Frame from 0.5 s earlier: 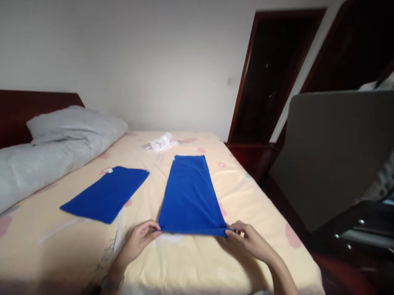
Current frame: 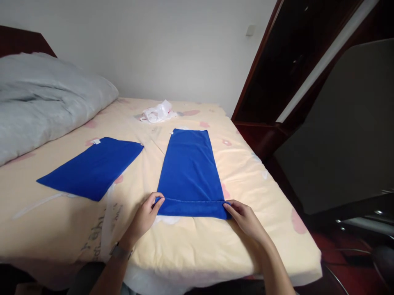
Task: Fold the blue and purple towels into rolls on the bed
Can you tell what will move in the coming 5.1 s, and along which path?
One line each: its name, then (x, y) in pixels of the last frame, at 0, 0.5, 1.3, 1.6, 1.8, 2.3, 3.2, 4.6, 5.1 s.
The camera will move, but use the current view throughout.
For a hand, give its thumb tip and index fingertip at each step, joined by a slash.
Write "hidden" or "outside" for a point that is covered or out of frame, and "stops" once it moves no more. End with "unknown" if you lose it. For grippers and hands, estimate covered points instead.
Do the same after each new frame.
left hand: (161, 201)/(162, 201) (158, 207)/(160, 206) (150, 205)/(154, 204) (154, 223)/(166, 210) (151, 216)/(159, 208) (154, 199)/(154, 201) (156, 205)/(158, 196) (157, 190)/(155, 197) (154, 201)/(154, 198)
right hand: (225, 204)/(223, 211) (222, 211)/(226, 220) (226, 215)/(222, 214) (221, 229)/(214, 216) (224, 215)/(218, 208) (222, 207)/(222, 197) (224, 204)/(221, 202) (225, 196)/(223, 199) (228, 203)/(227, 198)

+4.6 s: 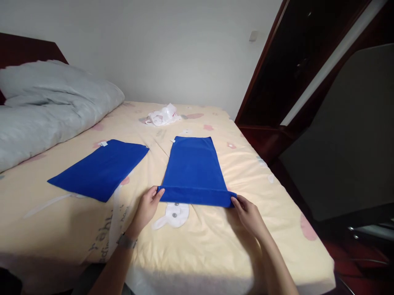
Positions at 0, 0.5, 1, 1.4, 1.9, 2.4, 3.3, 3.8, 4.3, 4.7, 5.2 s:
blue towel: (195, 171) (195, 179) (194, 178) (194, 172) (194, 182) (193, 186) (194, 175) (193, 186) (192, 184) (193, 191) (193, 191)
left hand: (164, 191)/(161, 197) (160, 201)/(161, 198) (159, 210)/(167, 200) (163, 196)/(163, 194) (163, 201)/(157, 209) (158, 202)/(157, 204) (163, 195)/(163, 197) (160, 202)/(152, 212) (160, 203)/(158, 203) (158, 207)/(156, 209) (154, 220)/(162, 207)
right hand: (232, 198)/(229, 201) (235, 205)/(233, 201) (230, 212)/(222, 201) (228, 195)/(226, 194) (230, 205)/(231, 211) (234, 207)/(235, 205) (230, 196)/(226, 193) (231, 204)/(229, 206) (228, 198)/(228, 200) (228, 205)/(231, 209) (232, 221)/(228, 209)

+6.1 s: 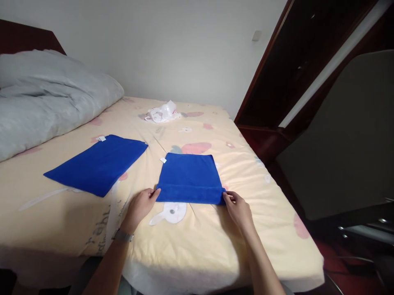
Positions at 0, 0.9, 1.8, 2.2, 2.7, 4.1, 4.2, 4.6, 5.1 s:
blue towel: (190, 179) (188, 189) (188, 176) (188, 177) (189, 178) (188, 189) (189, 189) (190, 181) (188, 176)
left hand: (159, 190)/(153, 201) (148, 202)/(153, 193) (159, 183)/(157, 187) (160, 181)/(156, 190) (156, 182)/(155, 180) (156, 191)/(158, 183) (152, 195)/(159, 184) (161, 182)/(163, 181) (165, 174)/(163, 177)
right hand: (225, 193)/(223, 195) (229, 204)/(229, 202) (221, 186)/(221, 183) (216, 183)/(217, 182) (223, 182)/(221, 179) (223, 196)/(220, 191) (224, 202)/(220, 190) (220, 182)/(217, 181) (213, 173)/(217, 175)

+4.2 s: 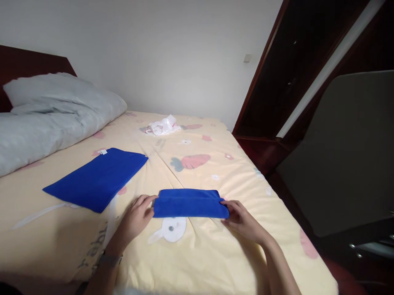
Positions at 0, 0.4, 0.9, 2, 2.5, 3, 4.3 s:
blue towel: (189, 203) (190, 195) (189, 189) hidden hidden hidden hidden
blue towel: (99, 179) (99, 179) (99, 179) (99, 179) (99, 179) (99, 179) (169, 251)
left hand: (151, 210)/(159, 199) (161, 196)/(163, 195) (165, 188)/(163, 191) outside unknown
right hand: (226, 218)/(221, 204) (220, 196)/(218, 194) (213, 186)/(217, 188) unknown

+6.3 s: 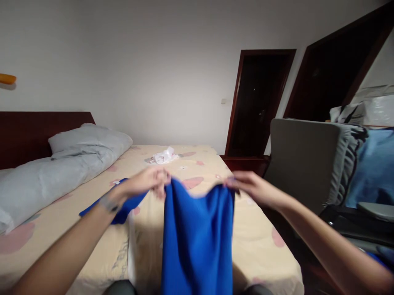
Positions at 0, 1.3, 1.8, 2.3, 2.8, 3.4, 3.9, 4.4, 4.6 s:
blue towel: (198, 242) (191, 213) (192, 213) (195, 211) (195, 211) (196, 213) (196, 213) (196, 212) (195, 207)
right hand: (221, 167)/(224, 169) (227, 249)/(222, 251) (218, 229)/(224, 239) (221, 229)/(227, 241) (221, 232)/(226, 242) (221, 236)/(222, 236) (223, 233)/(223, 236) (221, 242)/(218, 241) (221, 231)/(220, 233)

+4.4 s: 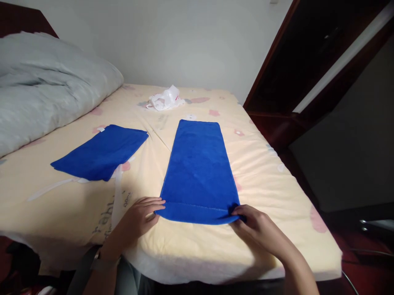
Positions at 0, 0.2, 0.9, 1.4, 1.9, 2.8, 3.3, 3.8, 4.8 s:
blue towel: (199, 170) (199, 165) (200, 167) (200, 167) (199, 166) (199, 159) stops
left hand: (157, 213)/(166, 208) (159, 203)/(161, 199) (161, 194)/(161, 185) (163, 195)/(165, 184) (175, 212)/(184, 198) (165, 180)/(163, 174) (168, 179)/(165, 182) (165, 178)/(161, 178) (164, 184)/(166, 181)
right hand: (236, 219)/(231, 215) (239, 206)/(235, 205) (240, 205)/(237, 204) (240, 206)/(237, 207) (230, 216)/(221, 205) (236, 186)/(232, 184) (237, 185)/(234, 194) (236, 183)/(235, 182) (238, 186)/(233, 184)

